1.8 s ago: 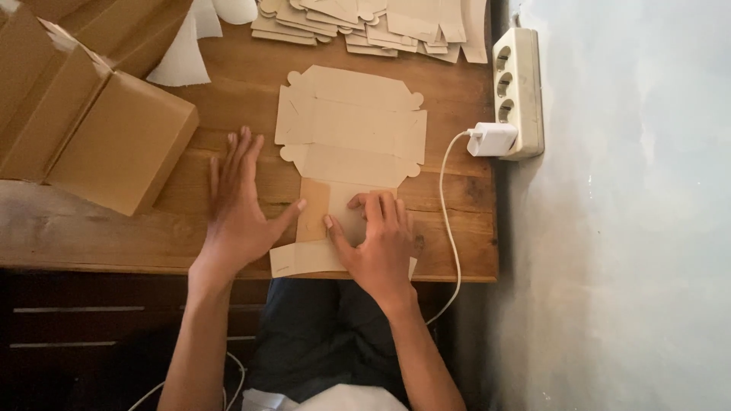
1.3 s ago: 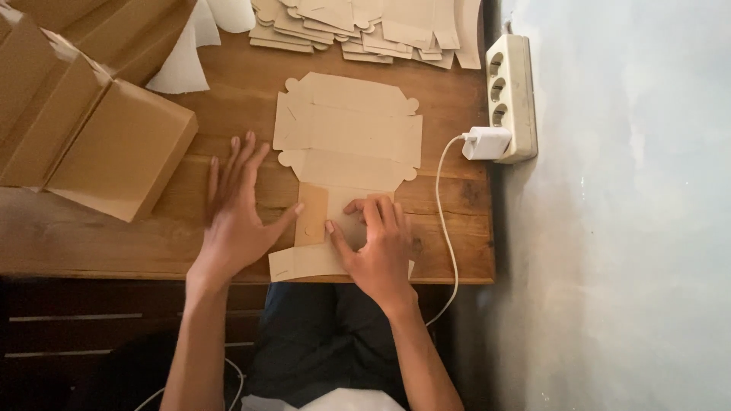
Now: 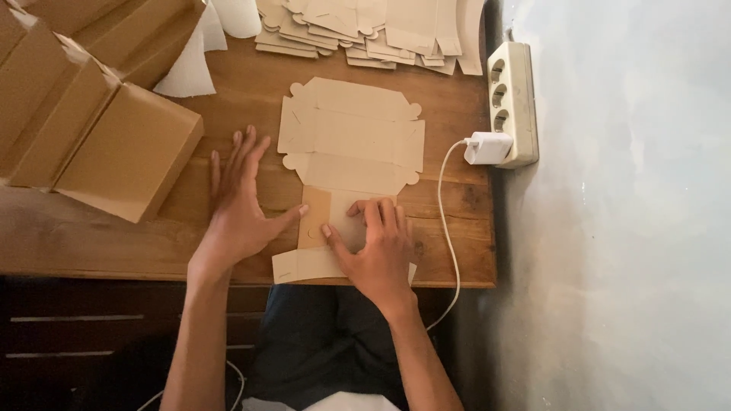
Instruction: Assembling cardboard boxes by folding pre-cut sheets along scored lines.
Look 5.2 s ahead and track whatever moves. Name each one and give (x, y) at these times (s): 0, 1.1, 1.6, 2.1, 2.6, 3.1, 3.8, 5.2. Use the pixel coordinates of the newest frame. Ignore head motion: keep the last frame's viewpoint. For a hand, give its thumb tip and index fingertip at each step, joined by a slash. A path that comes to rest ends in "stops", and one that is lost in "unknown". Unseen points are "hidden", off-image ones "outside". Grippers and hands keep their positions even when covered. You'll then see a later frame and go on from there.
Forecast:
flat die-cut cardboard box blank: (349, 179) (352, 179) (352, 180) (352, 180) (351, 178) (343, 223) (318, 262) (324, 236)
left hand: (309, 213)/(269, 141) (305, 224)/(255, 186) (310, 187)/(251, 151) (307, 233)/(257, 191) (307, 215)/(326, 184) (280, 253)/(276, 232) (258, 219)/(243, 208) (354, 245)/(355, 206)
right hand: (325, 226)/(350, 217) (326, 227)/(352, 219) (330, 229)/(351, 218) (329, 229)/(352, 219) (399, 237)/(367, 213) (431, 242)/(423, 235) (382, 215)/(388, 216) (371, 188)/(383, 200)

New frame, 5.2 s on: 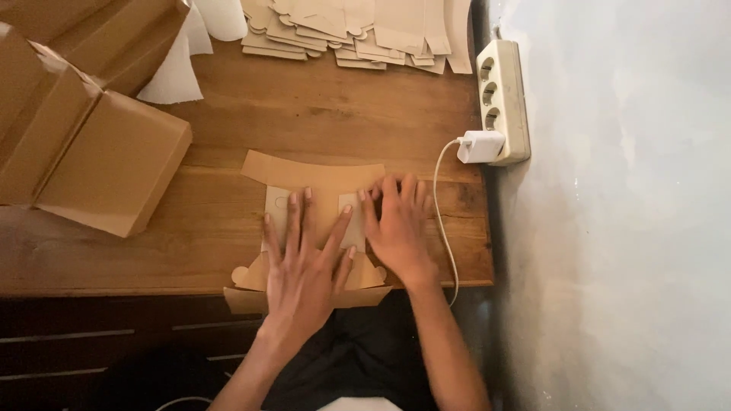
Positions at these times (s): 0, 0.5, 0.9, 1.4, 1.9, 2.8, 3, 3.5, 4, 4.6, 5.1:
left hand: (351, 250)/(350, 210) (353, 251)/(351, 209) (354, 240)/(351, 199) (356, 221)/(342, 182) (355, 221)/(346, 180) (357, 221)/(347, 181) (356, 222)/(347, 182) (356, 221)/(347, 182) (358, 221)/(347, 183) (357, 222)/(347, 182) (330, 219)/(306, 167)
right hand: (365, 192)/(378, 203) (362, 217)/(375, 226) (361, 217)/(373, 222) (365, 171)/(378, 171) (364, 220)/(376, 221) (367, 197)/(377, 195) (366, 215)/(375, 209) (363, 182)/(376, 168) (363, 178)/(375, 166) (365, 199)/(376, 182) (366, 175)/(370, 163)

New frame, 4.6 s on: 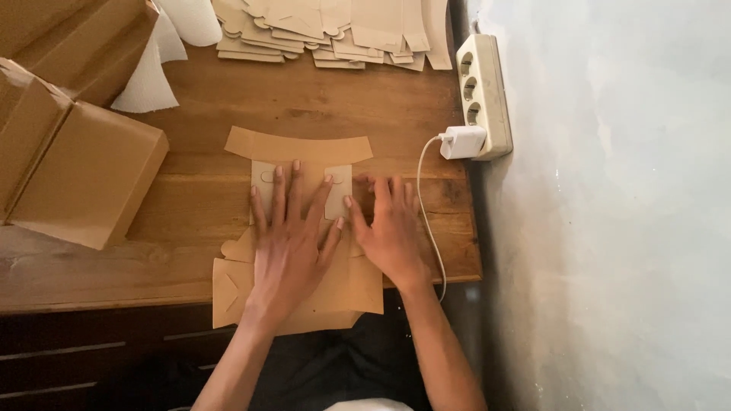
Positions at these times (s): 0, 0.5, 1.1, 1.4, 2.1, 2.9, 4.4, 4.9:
left hand: (342, 223)/(330, 183) (314, 221)/(287, 170) (247, 220)/(243, 195) (253, 192)/(242, 165) (252, 207)/(236, 193) (251, 177)/(237, 172) (253, 183)/(241, 179) (249, 200)/(240, 195)
right hand: (349, 199)/(360, 182) (350, 175)/(353, 163) (275, 195)/(298, 189) (276, 192)/(297, 191) (280, 193)/(283, 175) (283, 193)/(290, 195) (306, 220)/(286, 228) (278, 198)/(292, 193)

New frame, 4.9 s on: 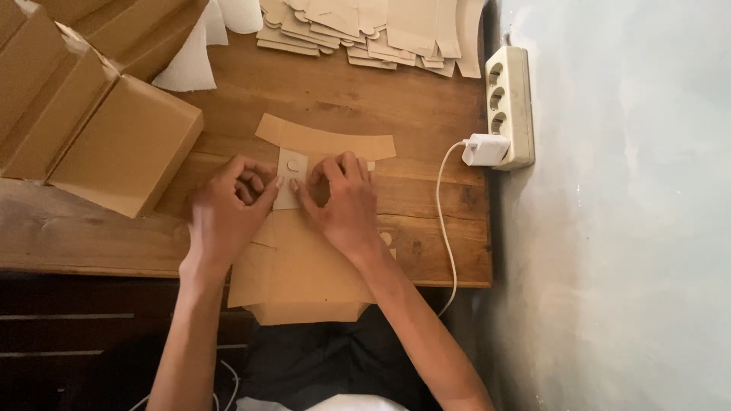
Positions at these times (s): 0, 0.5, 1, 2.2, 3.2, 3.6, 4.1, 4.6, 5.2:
flat die-cut cardboard box blank: (315, 228) (316, 230) (316, 229) (317, 229) (316, 229) (315, 229) (319, 229) (345, 204) (340, 179)
left hand: (273, 187)/(265, 181) (275, 160)/(265, 162) (279, 196)/(266, 209) (275, 202)/(261, 214) (276, 166)/(268, 177) (275, 198)/(263, 210) (278, 176)/(267, 176) (289, 185)/(287, 169) (227, 227)/(268, 220)
right hand: (301, 187)/(315, 183) (304, 181)/(319, 184) (307, 179)/(320, 185) (307, 179)/(320, 185) (308, 178)/(320, 188) (307, 179)/(320, 186) (316, 175)/(325, 175) (418, 188)/(444, 146) (441, 235)/(428, 248)

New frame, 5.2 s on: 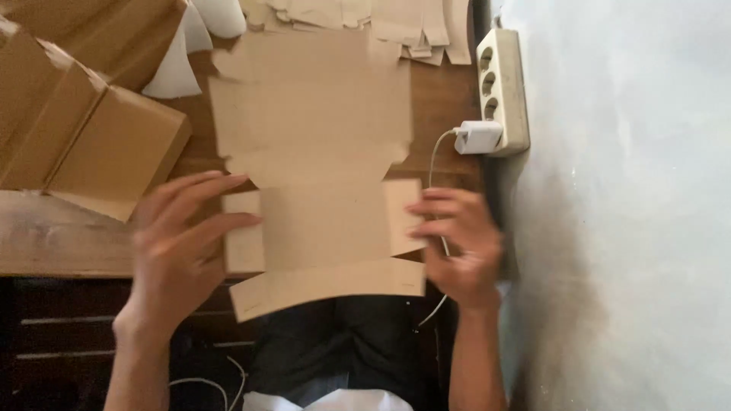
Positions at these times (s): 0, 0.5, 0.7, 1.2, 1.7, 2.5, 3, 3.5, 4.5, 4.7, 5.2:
flat die-cut cardboard box blank: (320, 174) (331, 193) (334, 194) (331, 185) (326, 190) stops
left hand: (215, 226)/(252, 217) (271, 234)/(291, 233) (278, 241)/(275, 240) (371, 245)/(346, 187) (364, 249)/(337, 187) (373, 241)/(355, 187) stops
right hand: (425, 224)/(412, 238) (383, 232)/(371, 251) (418, 231)/(402, 242) (414, 229)/(398, 229) (377, 220)/(379, 200) (366, 171)/(389, 188) (368, 193)/(382, 189) (358, 179)/(388, 187) (364, 174)/(387, 193) (363, 168)/(390, 192) (373, 198)/(381, 201)

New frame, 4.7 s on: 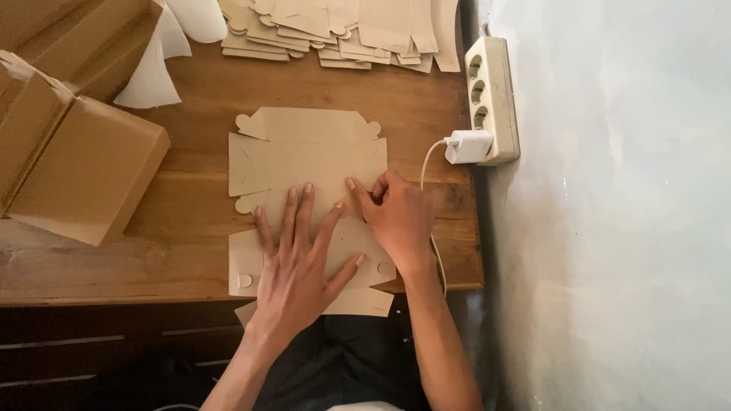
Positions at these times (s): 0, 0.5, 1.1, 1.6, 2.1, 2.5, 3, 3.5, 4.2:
right hand: (351, 181)/(379, 204) (361, 212)/(370, 215) (351, 184)/(378, 214) (362, 216)/(372, 221) (348, 187)/(381, 218) (358, 208)/(378, 221) (352, 192)/(376, 206) (355, 194)/(377, 209) (350, 186)/(379, 210)

